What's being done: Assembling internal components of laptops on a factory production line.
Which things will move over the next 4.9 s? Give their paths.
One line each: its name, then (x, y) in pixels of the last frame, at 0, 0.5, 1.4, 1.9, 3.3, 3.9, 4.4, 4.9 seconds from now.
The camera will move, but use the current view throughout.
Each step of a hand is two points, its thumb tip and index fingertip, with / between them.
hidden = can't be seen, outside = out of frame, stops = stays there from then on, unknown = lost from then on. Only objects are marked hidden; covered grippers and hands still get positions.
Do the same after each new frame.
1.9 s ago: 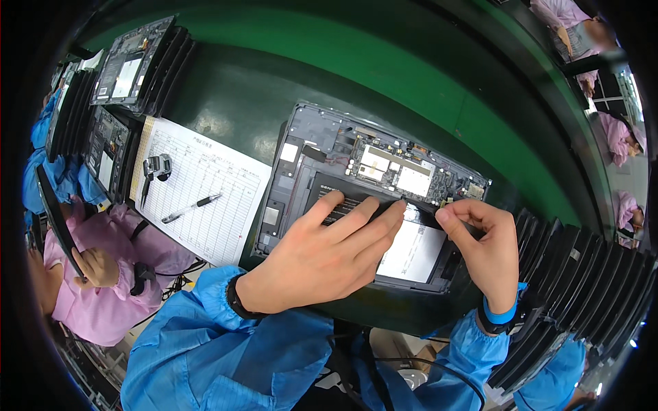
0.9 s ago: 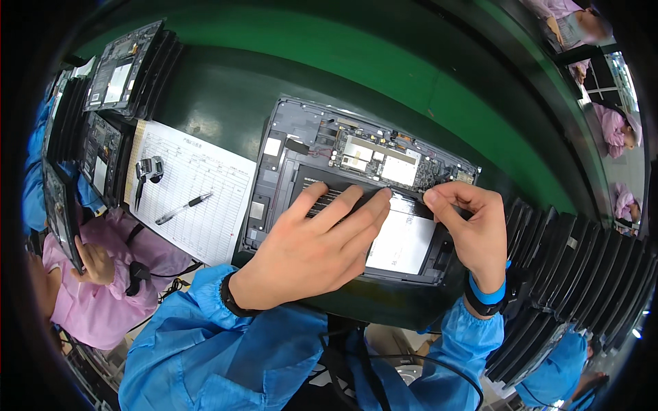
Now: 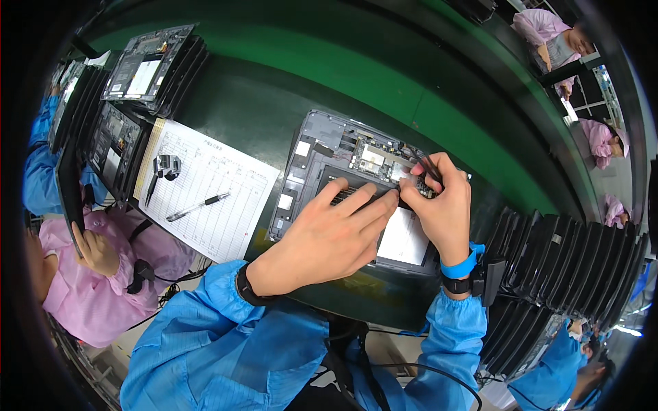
black tweezers: (426, 164) (410, 219) (410, 303) (408, 291) (405, 297) (447, 330) (442, 254) (426, 246)
small piece of yellow tape: hidden hidden hidden hidden hidden (418, 300) (401, 218) (383, 211)
left hand: (367, 237)/(391, 204) (364, 237)/(390, 203) (365, 313)/(381, 293) (363, 308)/(381, 287) (361, 309)/(380, 287) (355, 316)/(382, 302) (340, 249)/(373, 231) (341, 247)/(371, 228)
right hand: (405, 188)/(416, 175) (411, 212)/(405, 186) (394, 309)/(400, 300) (402, 291)/(405, 287) (400, 293)/(402, 286) (448, 328)/(450, 322) (442, 250)/(443, 244) (424, 241)/(426, 235)

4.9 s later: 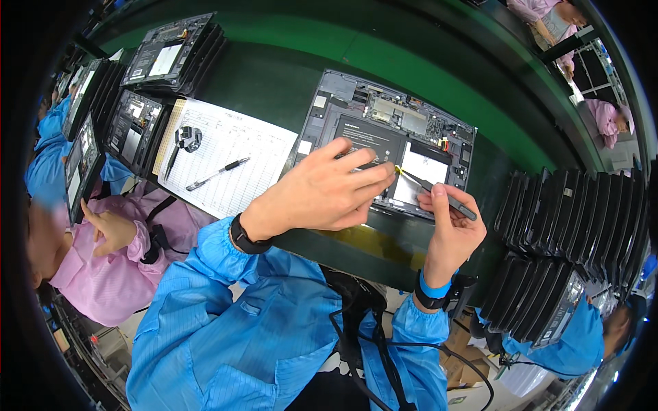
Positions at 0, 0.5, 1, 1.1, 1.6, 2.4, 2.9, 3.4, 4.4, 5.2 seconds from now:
black tweezers: (440, 194) (481, 248) (422, 254) (420, 254) (420, 253) (456, 278) (514, 143) (467, 106) (446, 110) (491, 158)
small piece of yellow tape: hidden hidden hidden hidden hidden (422, 256) (470, 147) (444, 141) (434, 149) hidden
left hand: (358, 199)/(386, 177) (374, 214)/(395, 192) (368, 275)/(392, 252) unknown
right hand: (437, 189)/(440, 185) (479, 246)/(482, 241) (416, 255)/(420, 249) (414, 255)/(418, 251) (412, 252)/(416, 248) (452, 278)/(466, 267) (511, 142)/(524, 121) (468, 105)/(467, 86) (446, 105)/(444, 90) (498, 149)/(487, 142)

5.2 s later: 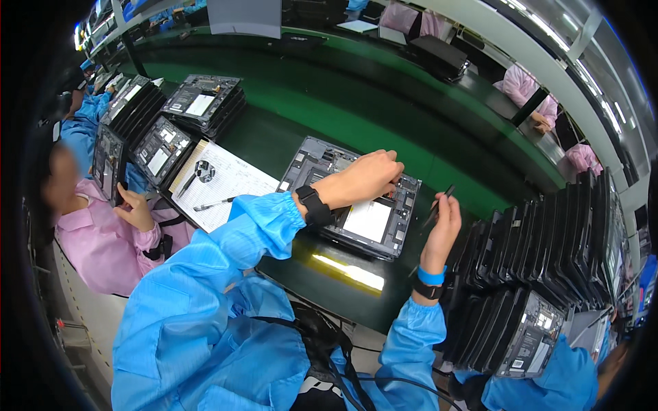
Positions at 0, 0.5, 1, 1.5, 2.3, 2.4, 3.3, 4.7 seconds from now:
open gray laptop chassis with battery: (350, 197) (349, 195) (387, 127) (312, 104) stops
black tweezers: (438, 206) (412, 239) (435, 150) (438, 167) (389, 219) (386, 217) (378, 214) hidden
left hand: (390, 189)/(393, 175) (295, 168)/(298, 154) (352, 98)/(360, 106) (345, 225)/(359, 207) (335, 239)/(352, 219) (336, 239)/(352, 218) (341, 240)/(352, 218) (347, 238)/(354, 216)
right hand: (443, 197)/(435, 193) (423, 224)/(413, 226) (445, 138)/(439, 138) (438, 163)/(438, 161) (404, 229)/(408, 222) (394, 225)/(398, 217) (383, 223)/(385, 210) (383, 210)/(387, 211)

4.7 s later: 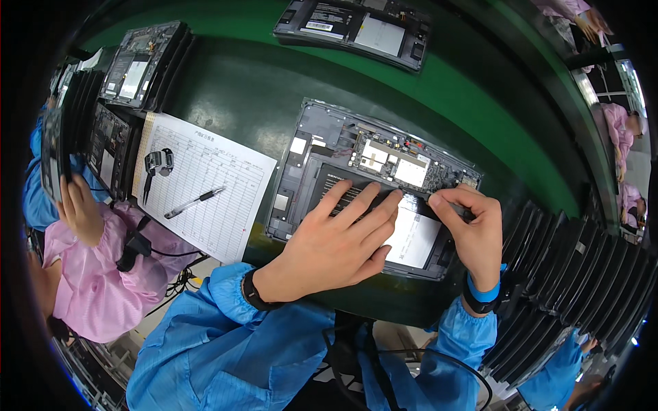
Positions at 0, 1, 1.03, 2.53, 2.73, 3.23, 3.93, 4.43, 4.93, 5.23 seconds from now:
black tweezers: hidden hidden hidden (422, 216) (412, 222) (407, 232) (411, 301) (408, 267) stops
left hand: (379, 246)/(388, 213) (382, 243)/(392, 211) (381, 243)/(391, 211) (372, 236)/(392, 204) (370, 235)/(394, 203) (368, 250)/(398, 209) (368, 305)/(378, 290) (358, 291)/(374, 271) stops
right hand: (433, 201)/(435, 196) (432, 198)/(434, 195) (432, 198)/(434, 195) (424, 202)/(428, 187) (423, 212)/(415, 184) (414, 235)/(418, 200) (394, 302)/(398, 293) (399, 267)/(402, 261) stops

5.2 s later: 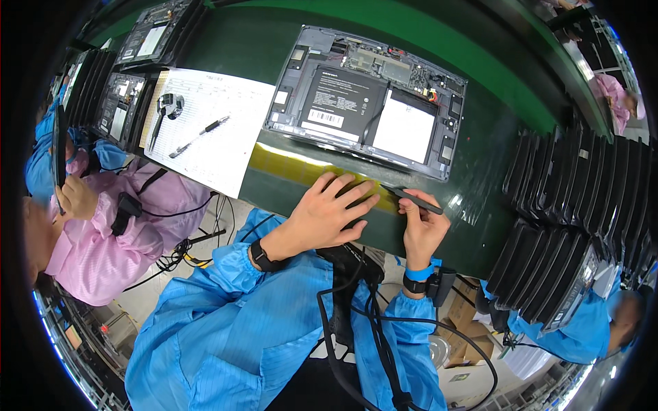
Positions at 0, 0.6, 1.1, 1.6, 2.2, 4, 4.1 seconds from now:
black tweezers: (413, 199) (411, 200) (407, 208) (470, 215) (436, 141) (408, 198) (408, 198)
small piece of yellow tape: hidden hidden hidden (430, 186) (388, 127) (382, 118) (382, 118)
left hand: (361, 222)/(376, 198) (362, 223)/(376, 199) (361, 222)/(375, 198) (342, 218)/(371, 204) (336, 156)/(370, 129) (358, 228)/(374, 198) (359, 227)/(374, 198)
right hand: (403, 197)/(406, 191) (400, 198)/(405, 191) (395, 202)/(399, 195) (464, 211)/(475, 207) (426, 134)/(438, 132) (400, 197)/(403, 194) (399, 197)/(402, 193)

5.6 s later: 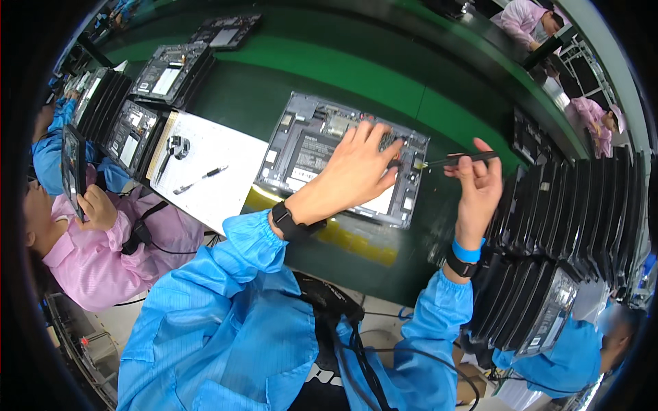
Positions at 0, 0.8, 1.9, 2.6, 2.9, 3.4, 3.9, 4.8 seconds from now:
open gray laptop chassis with battery: (344, 159) (344, 159) (344, 159) (344, 159) (348, 158) (393, 67) (387, 67) (387, 67)
black tweezers: (463, 158) (429, 120) (402, 124) (461, 154) (427, 185) (457, 96) (470, 107) (386, 163)
small piece of yellow tape: (419, 165) (404, 148) (391, 161) hidden hidden hidden hidden hidden
left hand: (389, 168)/(399, 143) (383, 184)/(400, 164) (372, 190)/(395, 168) (394, 146)/(397, 123) (286, 146)/(277, 122) (350, 33)/(354, 33) (359, 118)/(369, 93) (340, 197)/(353, 172)
right hand: (463, 157)/(474, 141) (429, 117)/(435, 100) (399, 123)/(404, 105) (465, 147)/(455, 143) (429, 183)/(418, 191) (467, 90)/(455, 84) (480, 105)/(475, 106) (387, 171)/(392, 160)

